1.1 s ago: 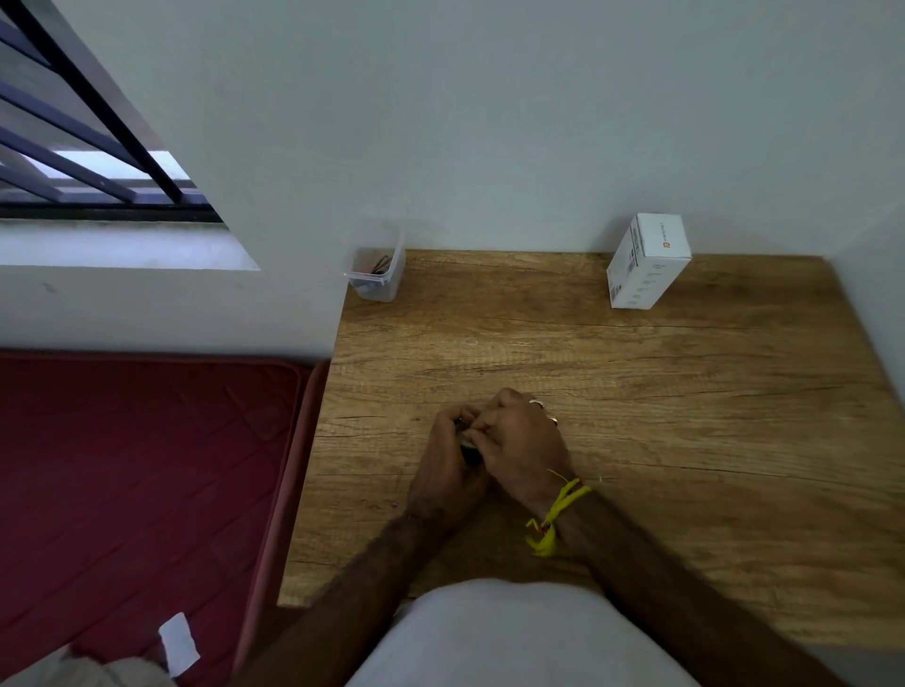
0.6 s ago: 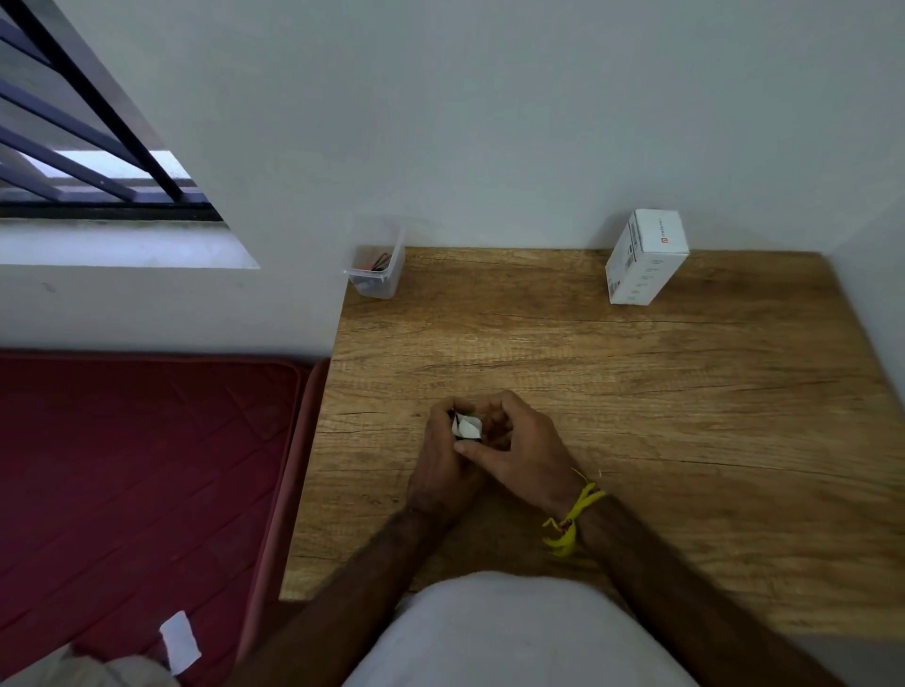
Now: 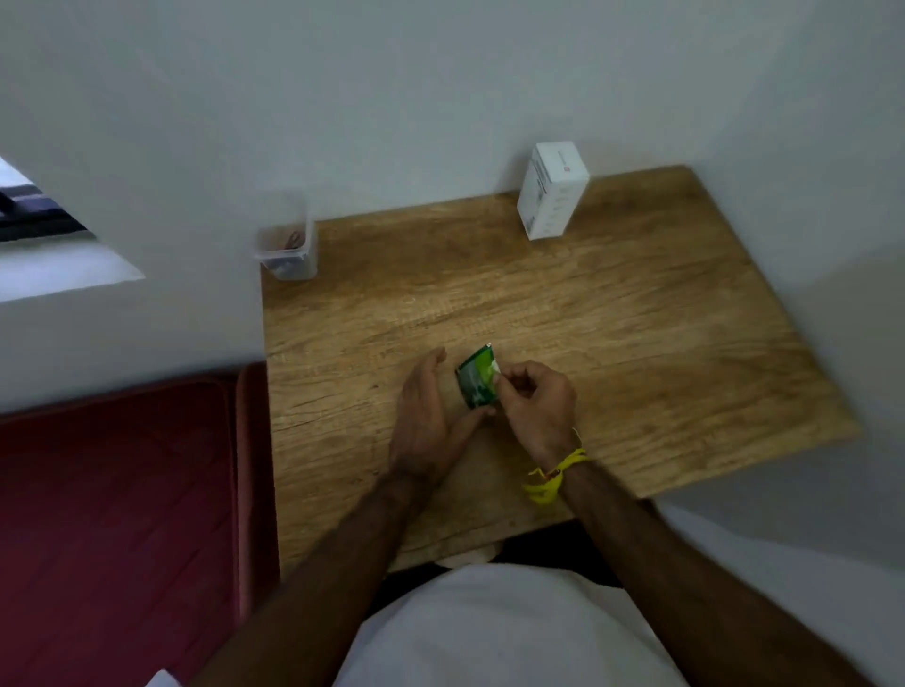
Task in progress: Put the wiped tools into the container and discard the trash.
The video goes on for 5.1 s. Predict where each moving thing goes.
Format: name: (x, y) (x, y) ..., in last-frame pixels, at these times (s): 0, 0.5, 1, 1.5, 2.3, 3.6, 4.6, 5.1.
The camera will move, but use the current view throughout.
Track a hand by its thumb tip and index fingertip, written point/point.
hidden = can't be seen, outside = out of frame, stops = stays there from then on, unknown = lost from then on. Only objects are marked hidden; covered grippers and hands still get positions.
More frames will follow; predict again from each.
small green torn sachet: (478, 377) (687, 473) (834, 567) (753, 557) (665, 566) (503, 499) (489, 510) (598, 517)
left hand: (488, 408)/(437, 352) (595, 455)/(577, 415) (743, 472)/(734, 407) (699, 449)/(738, 401) (721, 476)/(733, 420) (506, 512)/(493, 489) (494, 501)/(490, 494) (600, 505)/(598, 501)
right hand: (501, 379)/(503, 379) (688, 475)/(687, 477) (803, 566)/(794, 570) (735, 553)/(733, 564) (763, 558)/(770, 546) (539, 545)/(545, 534) (532, 517)/(538, 511) (612, 518)/(615, 511)

